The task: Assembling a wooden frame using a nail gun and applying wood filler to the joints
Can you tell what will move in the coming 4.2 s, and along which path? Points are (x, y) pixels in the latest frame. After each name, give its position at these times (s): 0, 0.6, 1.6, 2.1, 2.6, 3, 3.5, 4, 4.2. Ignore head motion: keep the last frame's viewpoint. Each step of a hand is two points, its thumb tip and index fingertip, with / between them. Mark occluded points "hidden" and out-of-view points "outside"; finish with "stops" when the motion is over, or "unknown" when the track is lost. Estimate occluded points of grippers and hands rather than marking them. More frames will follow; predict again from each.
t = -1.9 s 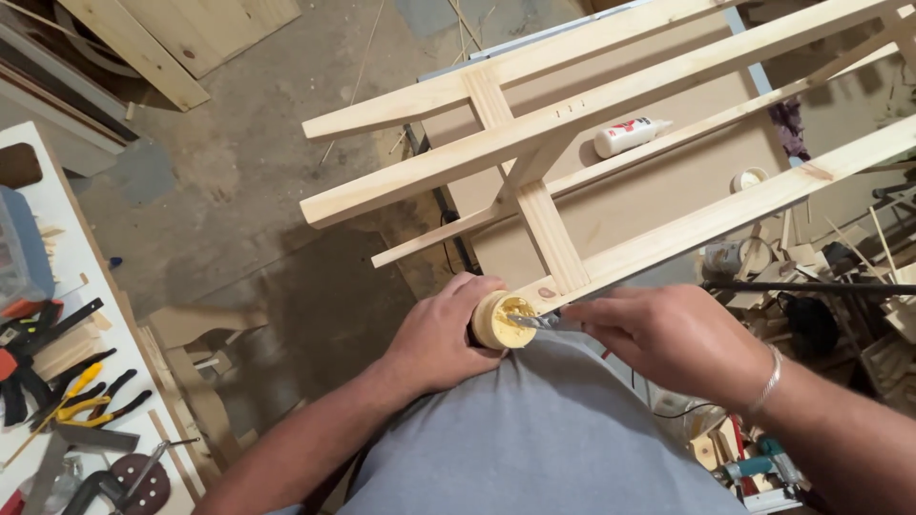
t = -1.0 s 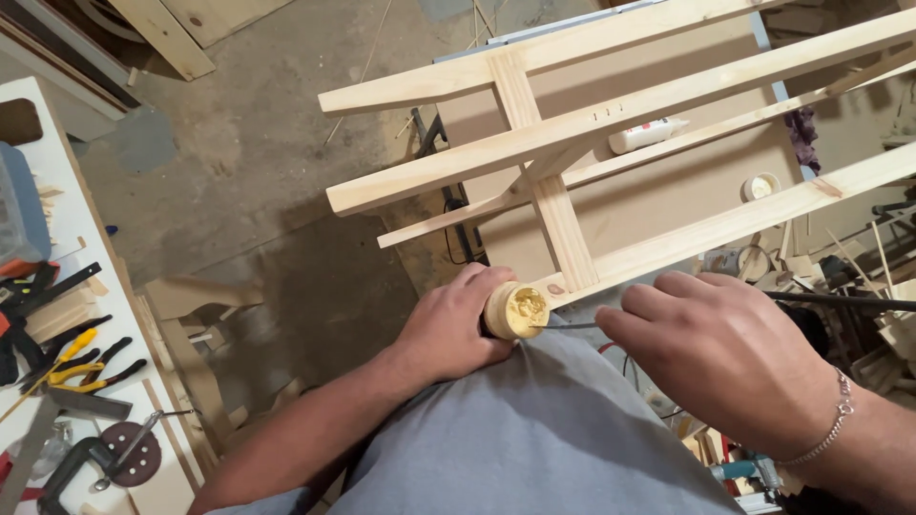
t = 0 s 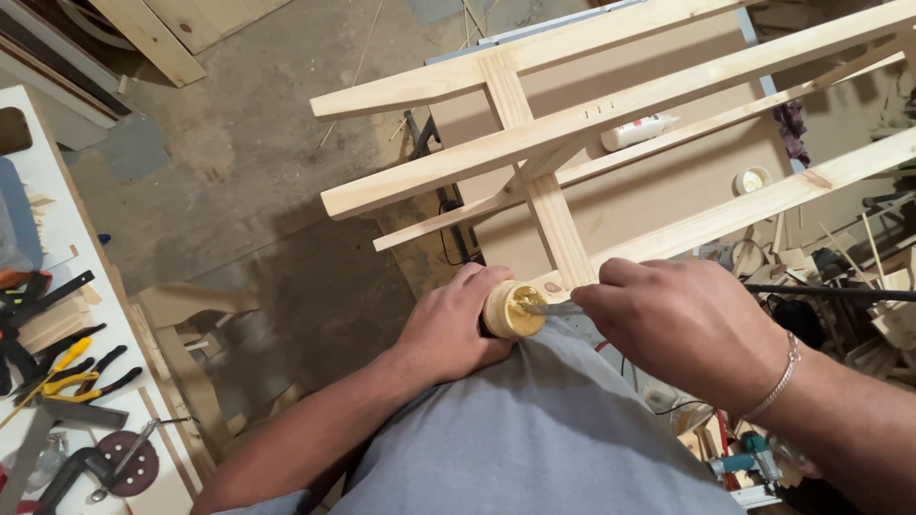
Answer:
small jar of yellow wood filler: (515, 309) (516, 309) (517, 313) (518, 312) (516, 312) (515, 311) (501, 309) (496, 299) (495, 298)
small knife with black handle: (575, 308) (597, 308) (598, 302) (600, 303) (606, 296) (657, 301) (621, 296) (602, 312) (608, 306)
right hand: (597, 314)/(603, 314) (623, 325)/(591, 312) (616, 297)/(592, 300) (614, 300)/(592, 299) (615, 303)/(599, 295) (664, 322)/(648, 299) (642, 325)/(624, 298) (615, 345)/(604, 317) (621, 340)/(611, 309)

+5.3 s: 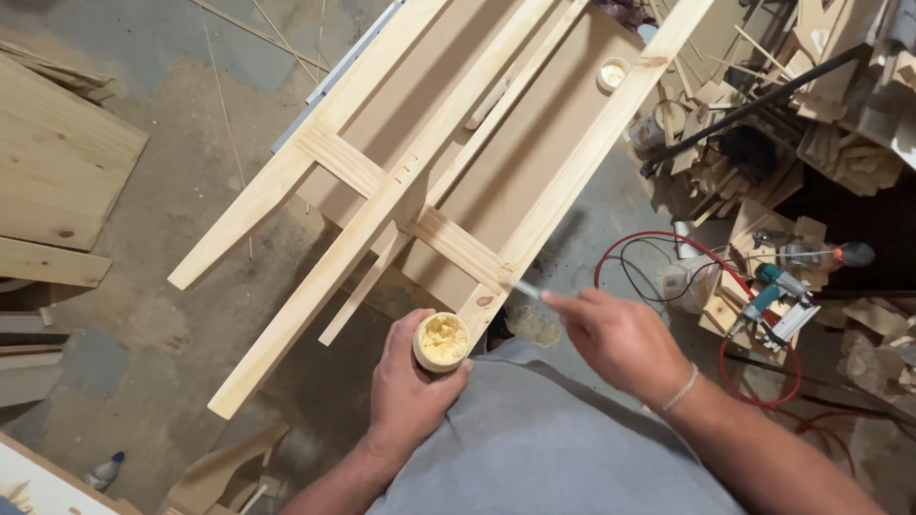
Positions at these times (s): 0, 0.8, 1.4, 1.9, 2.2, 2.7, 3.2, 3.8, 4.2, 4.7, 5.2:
small knife with black handle: (542, 295) (545, 299) (512, 313) (512, 315) (516, 304) (520, 314) (518, 305) (528, 304) (554, 312) (532, 292) (539, 274)
right hand: (568, 317)/(544, 294) (568, 325)/(544, 306) (541, 342)/(518, 315) (540, 338)/(515, 312) (541, 336)/(517, 311) (546, 343)/(522, 319) (544, 329)/(521, 307) (559, 330)/(530, 310) (575, 334)/(549, 312) (564, 312)/(532, 295) (574, 299)/(539, 277)

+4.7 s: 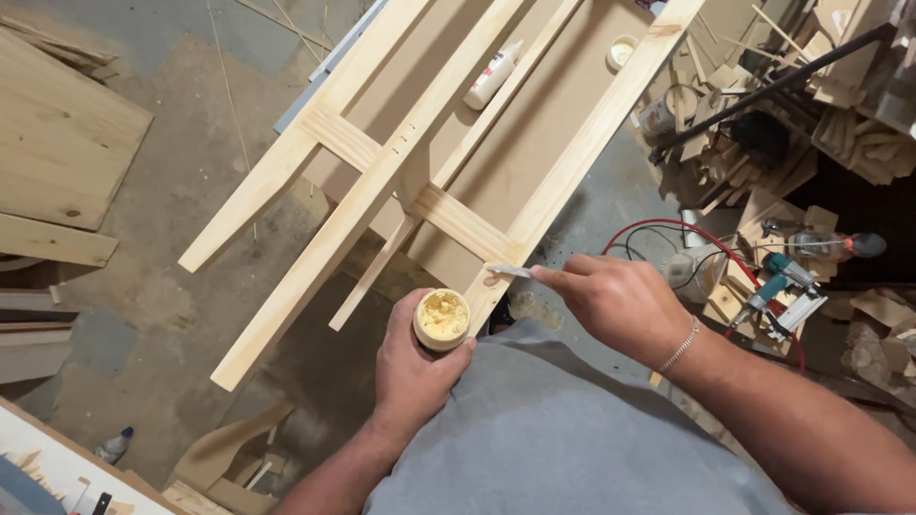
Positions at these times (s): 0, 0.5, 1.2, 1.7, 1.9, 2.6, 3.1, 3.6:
small knife with black handle: (532, 273) (540, 255) (541, 258) (542, 248) (547, 262) (541, 256) (549, 265) (549, 261)
right hand: (565, 293)/(533, 276) (575, 281)/(540, 258) (576, 282)/(543, 260) (572, 273)/(545, 251) (578, 282)/(550, 269) (573, 268)/(551, 262) (582, 280)/(554, 273) (580, 281)/(549, 262)

